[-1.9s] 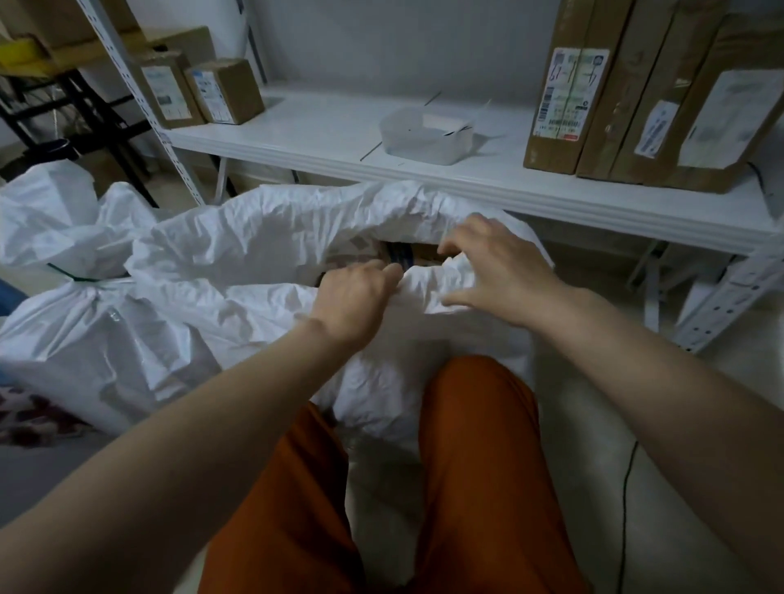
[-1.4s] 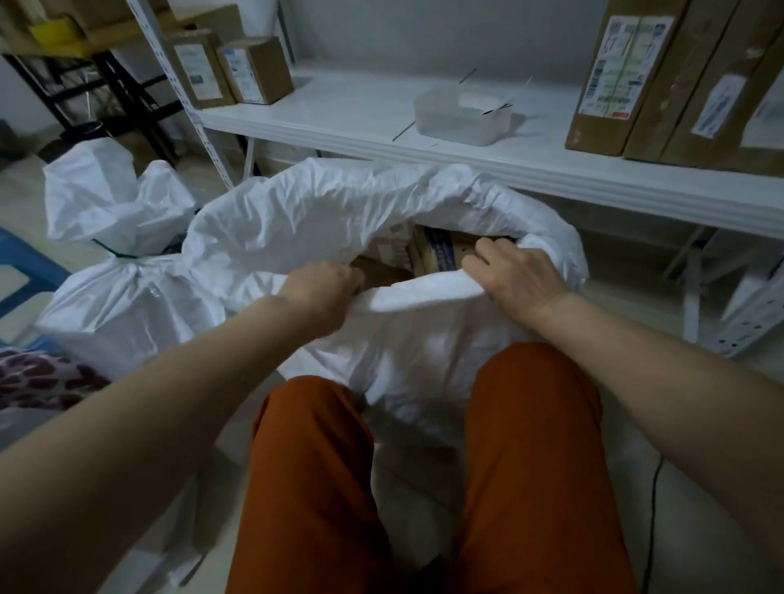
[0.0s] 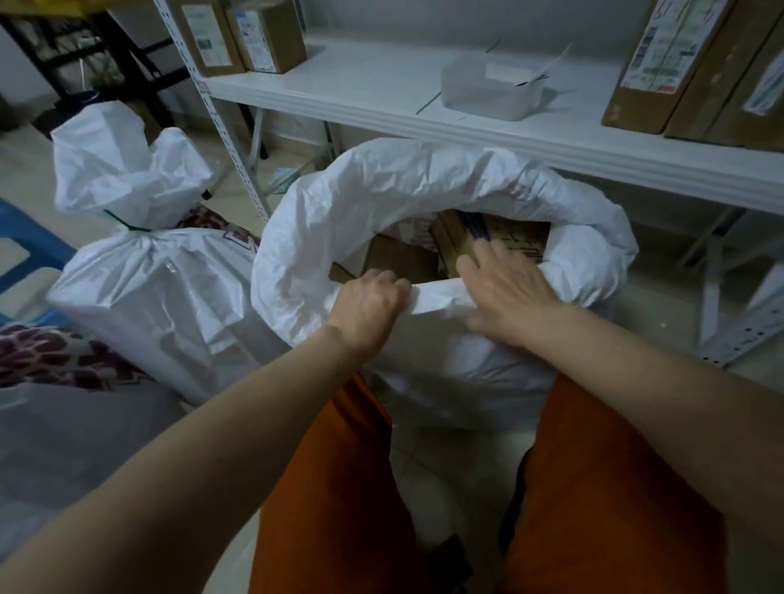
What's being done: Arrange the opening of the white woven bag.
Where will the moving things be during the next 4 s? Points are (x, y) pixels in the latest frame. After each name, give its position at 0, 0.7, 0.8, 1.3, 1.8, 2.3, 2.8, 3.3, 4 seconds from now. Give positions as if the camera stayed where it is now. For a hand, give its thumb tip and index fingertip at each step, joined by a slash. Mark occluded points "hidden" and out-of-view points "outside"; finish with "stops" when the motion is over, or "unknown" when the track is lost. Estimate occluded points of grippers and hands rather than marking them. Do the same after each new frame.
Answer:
open white woven bag of parcels: (441, 288) (437, 285) (437, 285) (440, 286) (447, 288) (446, 294) (419, 303) (428, 297) (434, 298)
left hand: (384, 307)/(389, 307) (251, 258)/(275, 256) (243, 250)/(278, 255) (317, 298)/(312, 295) (307, 273)/(313, 272) (304, 306)/(288, 308) (265, 249)/(271, 276) (287, 276)/(292, 275) (283, 252)/(286, 258)
right hand: (466, 304)/(466, 272) (465, 318)/(441, 307) (467, 316)/(445, 308) (462, 317)/(447, 314) (457, 328)/(443, 331) (324, 231)/(304, 227) (304, 213)/(314, 223) (310, 224)/(289, 224) (352, 225)/(350, 227)

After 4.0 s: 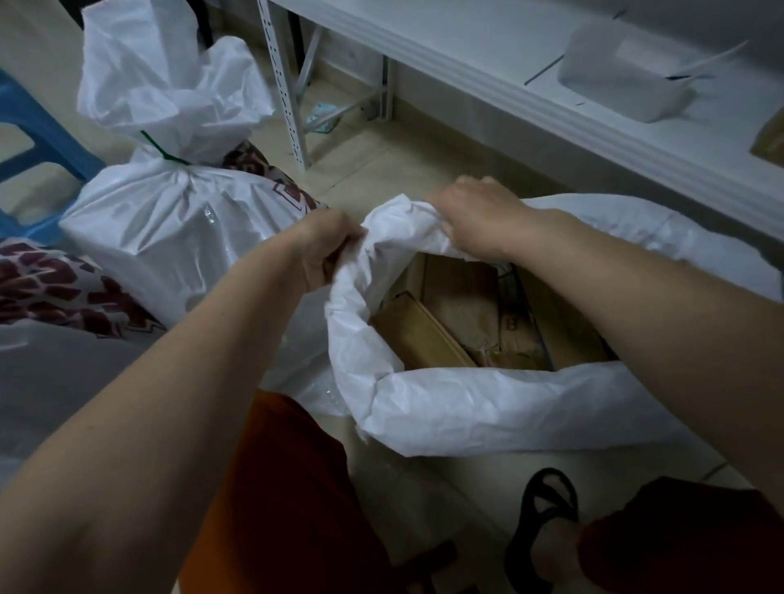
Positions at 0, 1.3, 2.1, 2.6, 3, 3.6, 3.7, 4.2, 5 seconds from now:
open white woven bag of parcels: (533, 337) (532, 354) (542, 344) (546, 363) (556, 359) (585, 351) (593, 349) (599, 378) (617, 379)
left hand: (358, 237)/(365, 248) (473, 182)/(454, 207) (405, 222)/(433, 233) (542, 175)/(513, 198) (514, 206)/(521, 211) (594, 171)/(578, 190) (595, 174)/(593, 188) (674, 202)/(648, 215) (753, 228)/(723, 233)
right hand: (446, 221)/(443, 221) (485, 186)/(493, 200) (526, 213)/(512, 146) (550, 196)/(546, 202) (568, 201)/(563, 202) (653, 166)/(670, 173) (674, 201)/(687, 202) (694, 210)/(671, 212) outside

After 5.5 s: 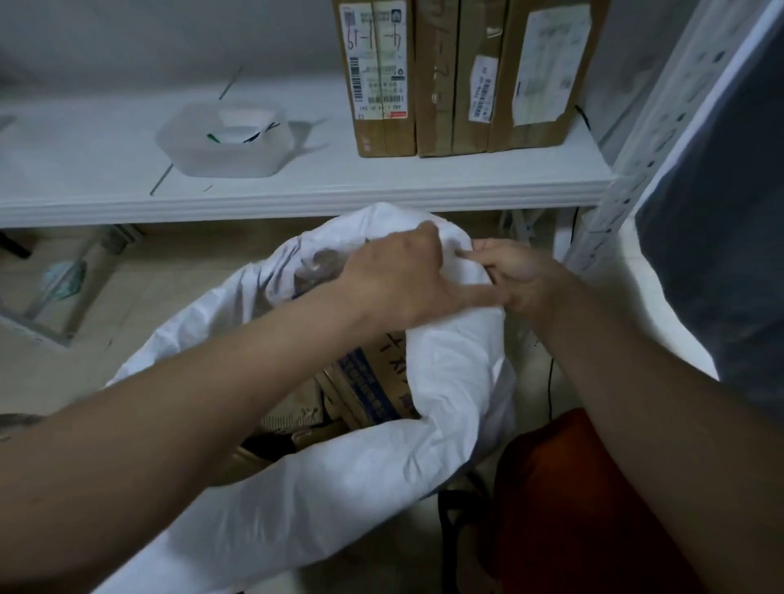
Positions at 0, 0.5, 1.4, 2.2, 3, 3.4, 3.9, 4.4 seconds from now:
open white woven bag of parcels: (331, 404) (317, 415) (284, 452) (301, 447) (307, 441) (320, 433) (316, 447) (306, 424)
left hand: (505, 288)/(443, 264) (448, 308)/(455, 275) (489, 431)/(476, 392) (467, 427)/(465, 386) (399, 481)/(405, 440) (245, 487)/(255, 483) (287, 553)/(295, 541) (279, 461)/(293, 441)
right hand: (448, 257)/(435, 261) (464, 274)/(470, 301) (482, 353)/(480, 349) (464, 383)/(470, 378) (393, 436)/(396, 447) (388, 468)/(388, 449) (311, 496)/(325, 470) (334, 510)/(337, 505)

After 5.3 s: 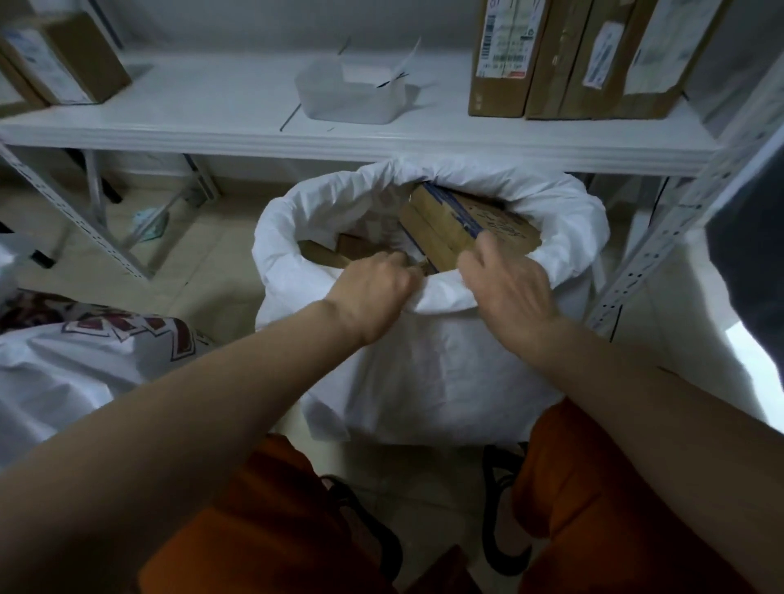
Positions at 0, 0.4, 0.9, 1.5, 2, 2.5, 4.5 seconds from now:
open white woven bag of parcels: (429, 300) (429, 312) (435, 315) (433, 317) (424, 320) (411, 322) (391, 313)
left hand: (392, 283)/(402, 277) (391, 294)/(394, 302) (311, 287)/(310, 297) (259, 302)/(274, 298) (271, 299)/(269, 299) (253, 279)/(249, 319) (237, 309)/(229, 305)
right hand: (494, 282)/(477, 274) (438, 311)/(434, 299) (463, 306)/(451, 322) (350, 319)/(345, 309) (322, 314)/(325, 311) (299, 271)/(299, 277) (330, 322)/(333, 347)

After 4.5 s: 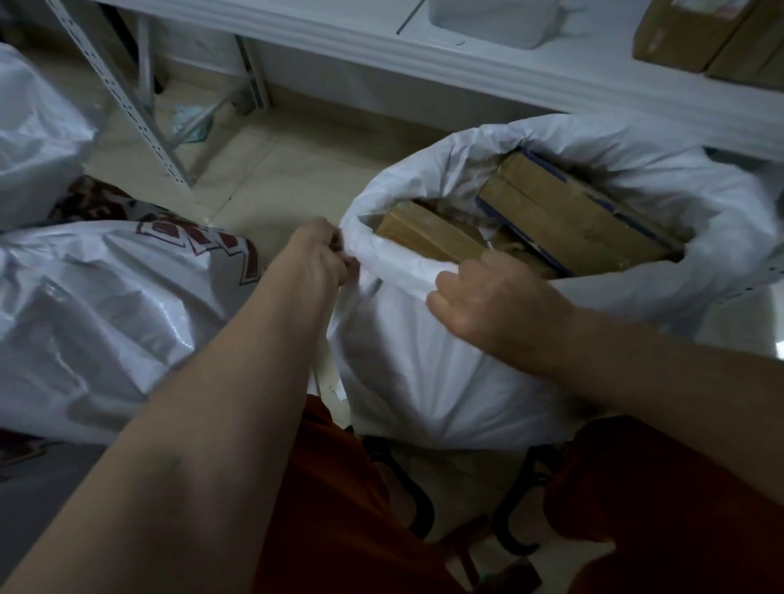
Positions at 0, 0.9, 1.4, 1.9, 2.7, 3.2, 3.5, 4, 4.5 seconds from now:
open white woven bag of parcels: (539, 288) (530, 289) (535, 288) (544, 305) (524, 337) (512, 349) (508, 363) (576, 377) (510, 341)
left hand: (336, 244)/(336, 239) (440, 253)/(446, 211) (498, 232)/(497, 236) (523, 257)/(545, 245) (550, 291)/(534, 295) (567, 325)/(572, 295) (573, 322)/(598, 301) (717, 366)/(693, 344) (752, 408)/(719, 380)
right hand: (467, 285)/(466, 315) (554, 236)/(545, 257) (597, 241)/(580, 236) (567, 290)/(574, 263) (624, 300)/(614, 280) (611, 332)/(617, 284) (634, 323)/(616, 300) (758, 329)/(750, 318) (709, 314)/(701, 319)

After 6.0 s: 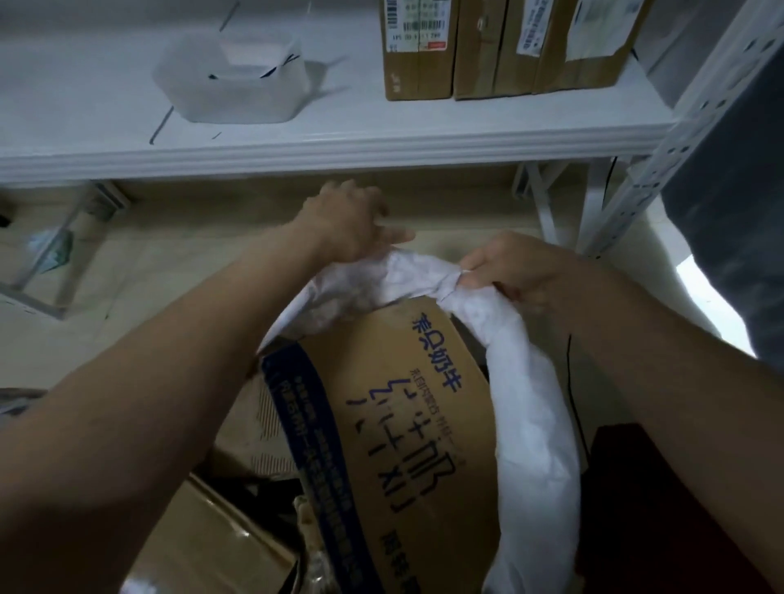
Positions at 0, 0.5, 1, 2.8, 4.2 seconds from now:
open white woven bag of parcels: (368, 435) (369, 433) (371, 431) (441, 347) (467, 335)

